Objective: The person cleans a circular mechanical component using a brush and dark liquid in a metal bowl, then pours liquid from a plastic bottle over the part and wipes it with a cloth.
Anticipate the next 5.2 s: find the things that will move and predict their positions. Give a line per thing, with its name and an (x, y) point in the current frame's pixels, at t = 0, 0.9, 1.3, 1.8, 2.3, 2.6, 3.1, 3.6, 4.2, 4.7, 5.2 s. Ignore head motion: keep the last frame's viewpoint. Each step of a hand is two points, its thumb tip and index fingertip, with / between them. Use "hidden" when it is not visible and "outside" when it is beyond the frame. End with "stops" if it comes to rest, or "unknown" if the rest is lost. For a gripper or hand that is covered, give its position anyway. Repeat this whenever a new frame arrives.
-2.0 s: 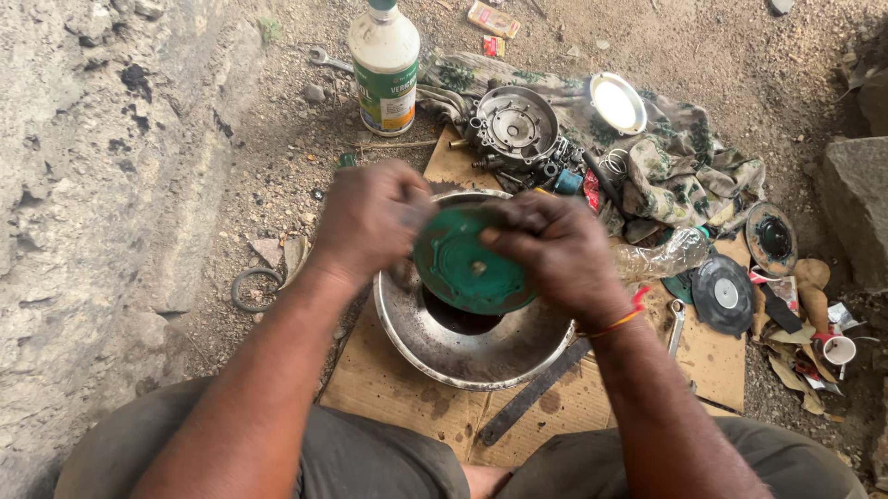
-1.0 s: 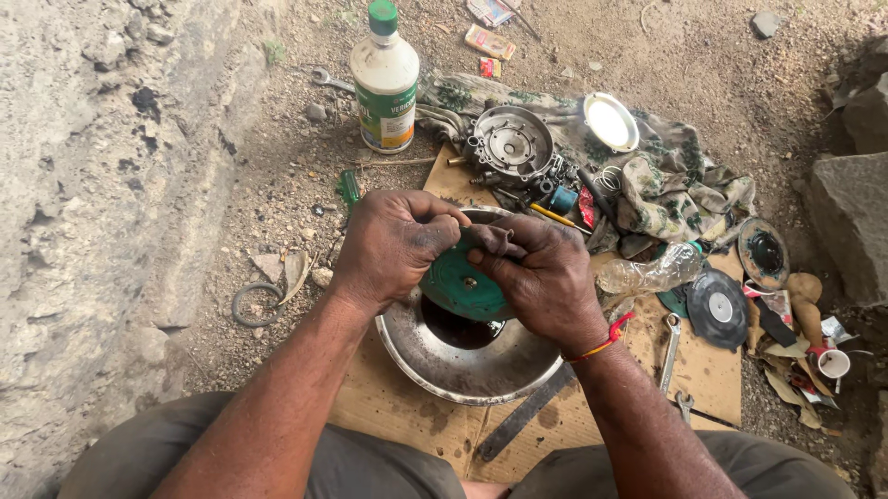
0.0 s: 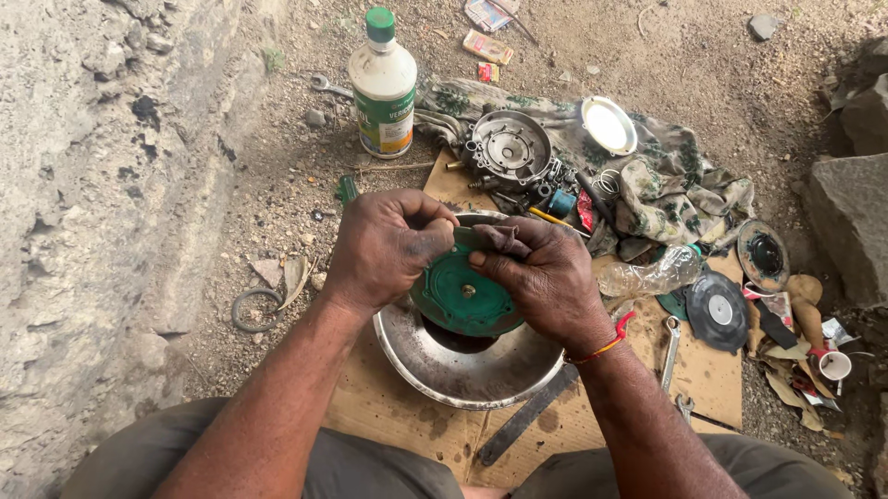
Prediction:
green circular diaphragm disc: (468, 284) (469, 275) (478, 265) (493, 241) (493, 244) (498, 245) (507, 216) (473, 247) (459, 279) (452, 291) (450, 326)
small dark maroon cloth: (501, 241) (522, 226) (533, 218) (563, 211) (561, 215) (564, 219) (491, 296) (516, 223) (493, 252) (528, 272) (448, 264)
left hand: (445, 229)/(450, 228) (432, 214)/(441, 215) (426, 217)/(432, 216) (429, 204)/(436, 213) (426, 219)/(435, 214) (431, 225)/(438, 222) (460, 234)/(460, 222) (472, 244)/(483, 219) (467, 270)/(454, 271) (455, 251)/(471, 256) (463, 277)/(463, 281)
right hand: (472, 262)/(468, 235) (489, 245)/(485, 230) (505, 235)/(504, 213) (534, 209)/(536, 193) (532, 217)/(539, 202) (533, 219)/(541, 203) (554, 213)/(550, 201) (523, 226)/(515, 213) (474, 257)/(475, 253) (537, 222)/(529, 214) (437, 266)/(421, 220)

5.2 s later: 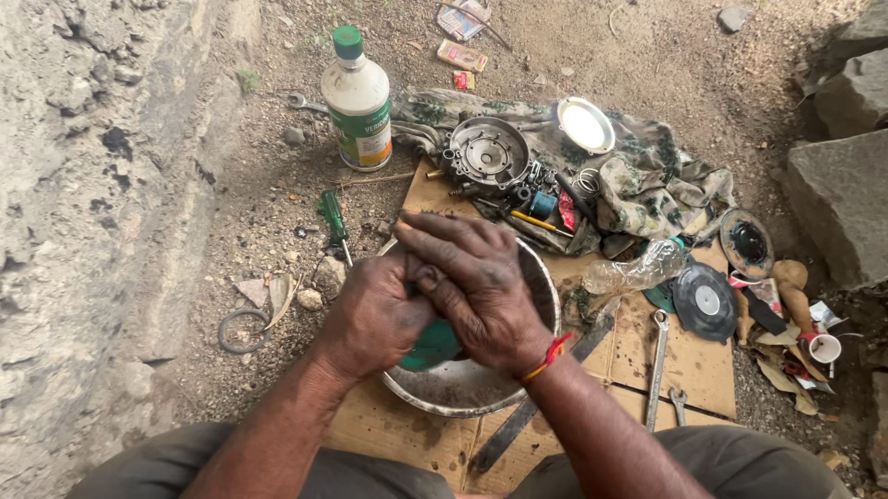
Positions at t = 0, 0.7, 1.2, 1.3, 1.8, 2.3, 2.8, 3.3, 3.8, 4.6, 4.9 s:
green circular diaphragm disc: (430, 335) (441, 308) (441, 286) (442, 300) (445, 304) (440, 321) (444, 312) (449, 311) (452, 307) (411, 258) (352, 225)
steel bowl: (463, 353) (463, 353) (463, 353) (463, 353) (463, 353) (463, 353) (463, 353) (463, 353) (463, 353) (463, 353) (453, 317)
small dark maroon cloth: (423, 274) (542, 256) hidden hidden hidden hidden hidden hidden hidden (594, 219) (587, 381)
left hand: (442, 286)/(443, 289) (421, 278)/(437, 252) (430, 262)/(437, 237) (434, 256)/(432, 229) (439, 247)/(430, 249) (430, 237)/(449, 261) (428, 249)/(430, 244) (429, 254)/(419, 262) (429, 257)/(419, 258) (390, 219)/(395, 207) (317, 188)/(319, 170)
right hand: (412, 277)/(393, 232) (534, 206)/(521, 208) (469, 242)/(463, 238) (461, 250)/(457, 244) (454, 261)/(461, 248) (451, 272)/(451, 260) (454, 261)/(458, 253) (453, 265)/(462, 255) (454, 268)/(457, 258) (590, 198)/(586, 206) (533, 297)/(541, 312)

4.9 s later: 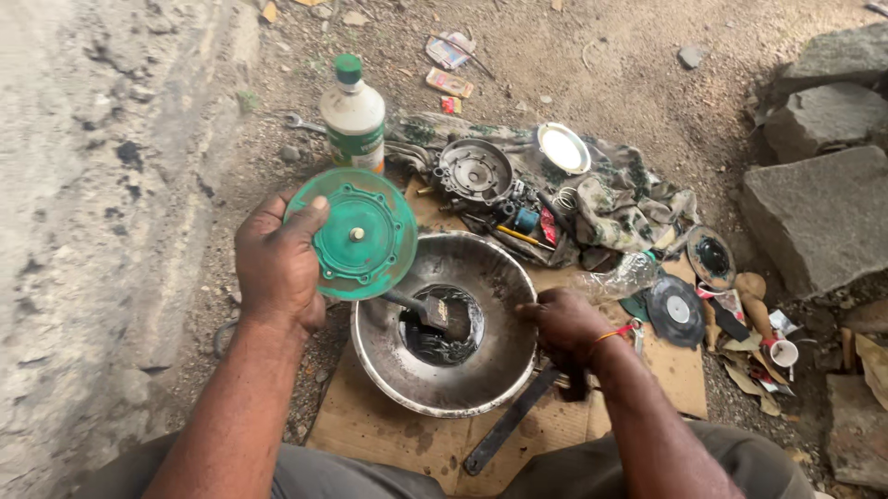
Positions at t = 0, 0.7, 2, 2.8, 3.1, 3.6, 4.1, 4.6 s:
green circular diaphragm disc: (352, 234) (407, 276) (464, 331) (433, 334) stops
steel bowl: (445, 323) (299, 243) stops
flat dark metal blade: (522, 405) (522, 405) (631, 342) (587, 345) (572, 346) (571, 350) (566, 352) (563, 353)
small dark maroon cloth: (572, 377) (470, 354) (630, 347) stops
left hand: (321, 199)/(323, 183) (386, 235)/(387, 212) (450, 307)/(458, 294) (423, 323)/(409, 289) stops
right hand: (519, 306)/(526, 320) (436, 310)/(436, 284) (568, 249)/(555, 244) (493, 333)/(486, 320) (483, 335)/(475, 321) (483, 326)/(475, 313) stops

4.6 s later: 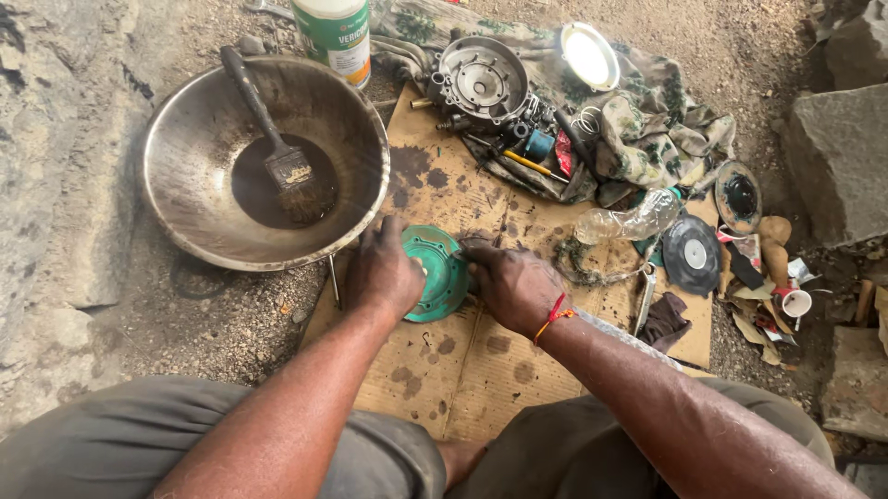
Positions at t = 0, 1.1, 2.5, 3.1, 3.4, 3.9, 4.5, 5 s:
green circular diaphragm disc: (426, 273) (437, 274) (469, 237) (482, 273) (486, 272) (491, 272) (488, 283) (488, 286)
flat dark metal blade: (580, 315) (543, 257) (544, 272) (540, 269) (545, 268) (549, 266) (542, 266) (541, 263)
left hand: (411, 267)/(402, 222) (420, 247)/(415, 220) (437, 230)/(432, 216) (441, 231)/(452, 218) (441, 235)/(447, 226) (432, 235)/(443, 232) (454, 240)/(453, 249) (442, 239)/(435, 266)
right hand: (476, 267)/(468, 254) (490, 229)/(504, 227) (496, 211)/(499, 205) (482, 244)/(476, 239) (484, 241)/(479, 239) (489, 237)/(487, 237) (480, 259)/(471, 247) (479, 253)/(469, 242)

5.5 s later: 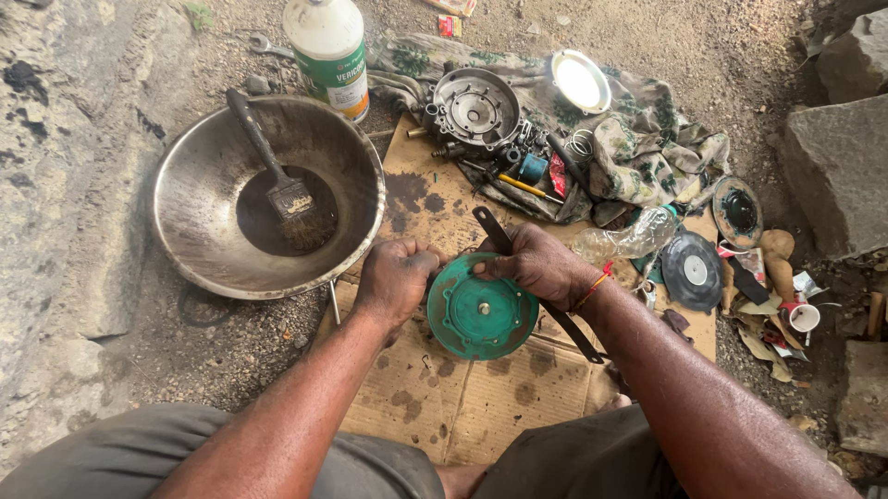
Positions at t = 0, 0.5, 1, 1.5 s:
left hand: (432, 261)/(445, 269) (438, 271)/(437, 276) (444, 278)/(439, 287) (467, 270)/(462, 276)

